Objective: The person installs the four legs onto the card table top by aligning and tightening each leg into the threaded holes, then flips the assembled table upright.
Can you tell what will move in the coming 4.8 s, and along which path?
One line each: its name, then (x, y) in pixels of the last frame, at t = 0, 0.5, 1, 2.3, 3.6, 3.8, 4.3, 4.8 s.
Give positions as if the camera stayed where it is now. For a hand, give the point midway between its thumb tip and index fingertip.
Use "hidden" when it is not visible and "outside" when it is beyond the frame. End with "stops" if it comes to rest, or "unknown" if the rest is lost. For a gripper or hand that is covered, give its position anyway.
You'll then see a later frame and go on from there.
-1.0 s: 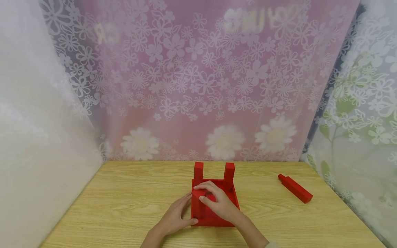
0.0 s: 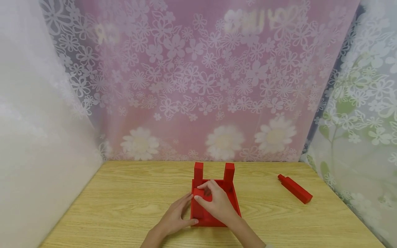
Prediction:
red table leg: (296, 189) (296, 189) (296, 189) (295, 188) (292, 186) (291, 186) (286, 187) (278, 191)
right hand: (200, 192) (200, 192) (222, 185) (300, 185) (299, 188) (297, 187) (291, 187) (284, 191)

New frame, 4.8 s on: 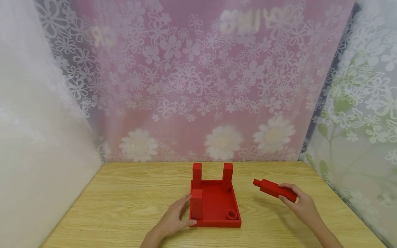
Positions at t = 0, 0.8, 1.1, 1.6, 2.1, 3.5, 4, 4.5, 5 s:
red table leg: (276, 190) (262, 198) (258, 202) (252, 208) (249, 209) (234, 205) stops
right hand: (282, 190) (269, 197) (264, 201) (259, 207) (255, 207) (236, 194) (238, 190) stops

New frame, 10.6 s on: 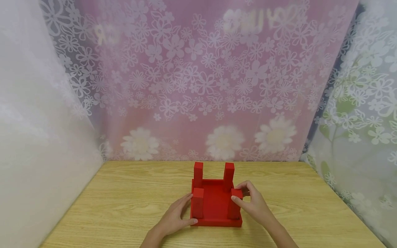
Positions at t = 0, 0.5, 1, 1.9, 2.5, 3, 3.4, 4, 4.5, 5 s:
red square table top: (216, 203) (216, 203) (216, 203) (216, 203) (216, 204) (217, 203) (217, 202) (217, 199) (217, 195) (217, 192)
red table leg: (197, 203) (197, 203) (197, 203) (197, 203) (198, 204) (199, 195) (199, 189) (198, 180) (197, 175) (197, 170)
red table leg: (235, 205) (235, 205) (235, 205) (235, 205) (236, 204) (237, 195) (237, 188) (235, 181) (234, 175) (233, 170)
red table leg: (198, 174) (198, 174) (198, 174) (198, 174) (198, 175) (198, 170) (197, 166) hidden hidden hidden
right hand: (238, 192) (238, 192) (238, 193) (235, 211) (235, 211) (239, 206) (241, 204) (237, 197) (237, 194) (237, 191)

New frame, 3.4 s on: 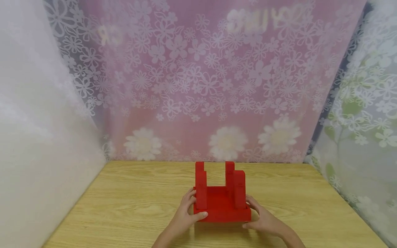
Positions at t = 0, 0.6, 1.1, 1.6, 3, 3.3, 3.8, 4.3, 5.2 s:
red square table top: (220, 204) (219, 200) (219, 197) (219, 194) (220, 191) (220, 191) (220, 190) (218, 189) (218, 194)
red table leg: (202, 190) (200, 182) (200, 176) (200, 171) (200, 159) (199, 159) hidden hidden hidden
red table leg: (239, 190) (238, 182) (236, 176) (236, 171) (233, 160) (231, 159) hidden hidden hidden
red table leg: (199, 167) hidden hidden hidden hidden hidden hidden hidden (198, 230)
red table leg: (230, 175) (229, 175) (228, 175) (227, 174) hidden hidden hidden hidden (236, 231)
left hand: (207, 202) (202, 196) (201, 195) (201, 194) (202, 187) (199, 185) (199, 182) (197, 181) (196, 187)
right hand: (244, 206) (240, 199) (240, 196) (240, 193) (244, 188) (245, 185) (247, 183) (247, 184) (246, 190)

